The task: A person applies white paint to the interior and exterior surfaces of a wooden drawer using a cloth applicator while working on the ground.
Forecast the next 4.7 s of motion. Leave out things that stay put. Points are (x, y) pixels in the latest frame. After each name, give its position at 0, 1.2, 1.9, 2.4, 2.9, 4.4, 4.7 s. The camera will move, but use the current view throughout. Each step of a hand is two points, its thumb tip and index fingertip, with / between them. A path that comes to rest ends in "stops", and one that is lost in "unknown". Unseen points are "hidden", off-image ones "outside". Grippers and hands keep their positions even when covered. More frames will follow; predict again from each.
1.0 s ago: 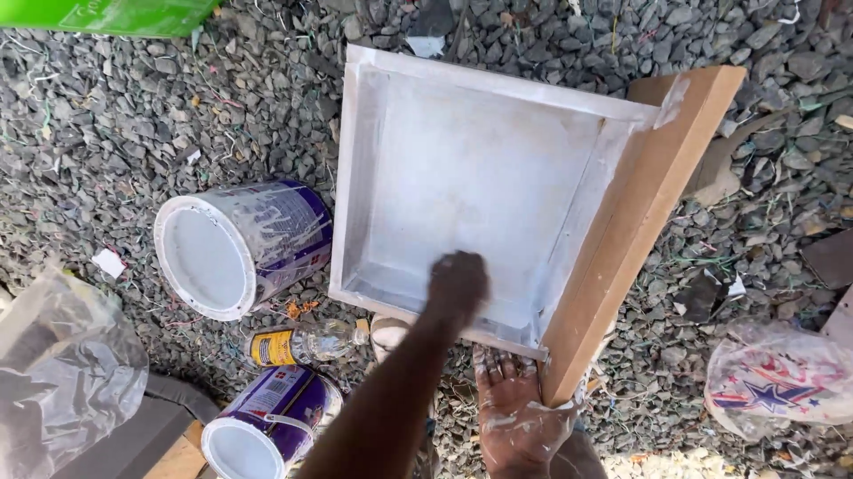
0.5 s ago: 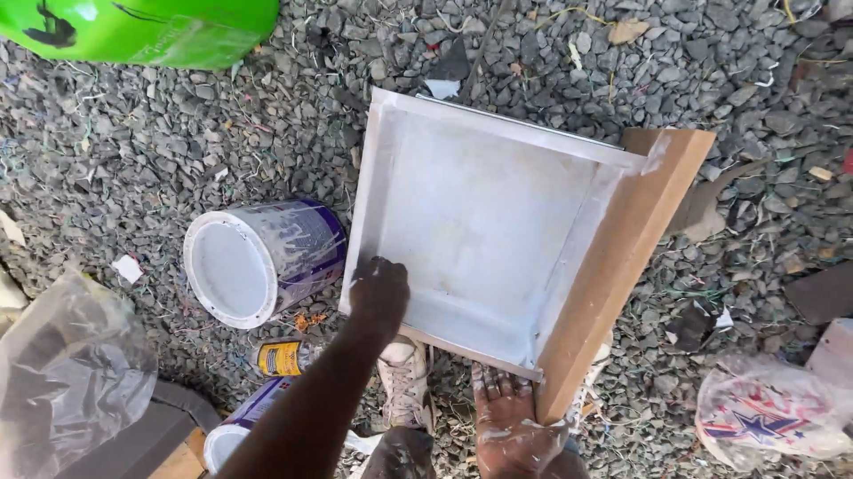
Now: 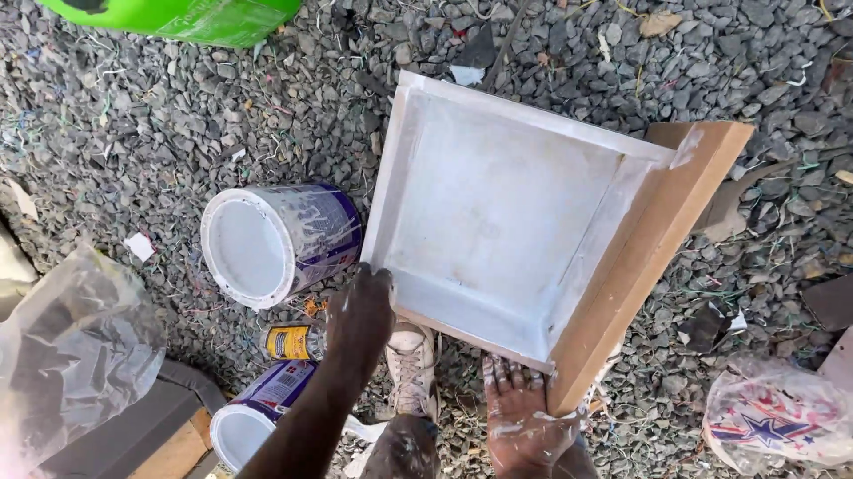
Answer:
white-painted wooden drawer: (517, 229) (568, 198) (534, 237) (543, 229) (539, 226) (525, 216) (531, 238)
paint-soaked white cloth: (382, 278) (391, 276) (379, 357) (248, 294) (273, 309) (402, 256) (403, 272)
left hand: (377, 306)/(379, 277) (391, 302)/(400, 276) (362, 357)/(368, 346) (253, 298)/(247, 276) (266, 284)/(280, 295) (438, 280)/(433, 253) (539, 350)/(547, 330)
right hand: (566, 398)/(538, 360) (601, 385)/(546, 351) (611, 415)/(572, 379) (779, 274)/(718, 274) (766, 281)/(764, 261) outside/(535, 444) (589, 440)/(551, 420)

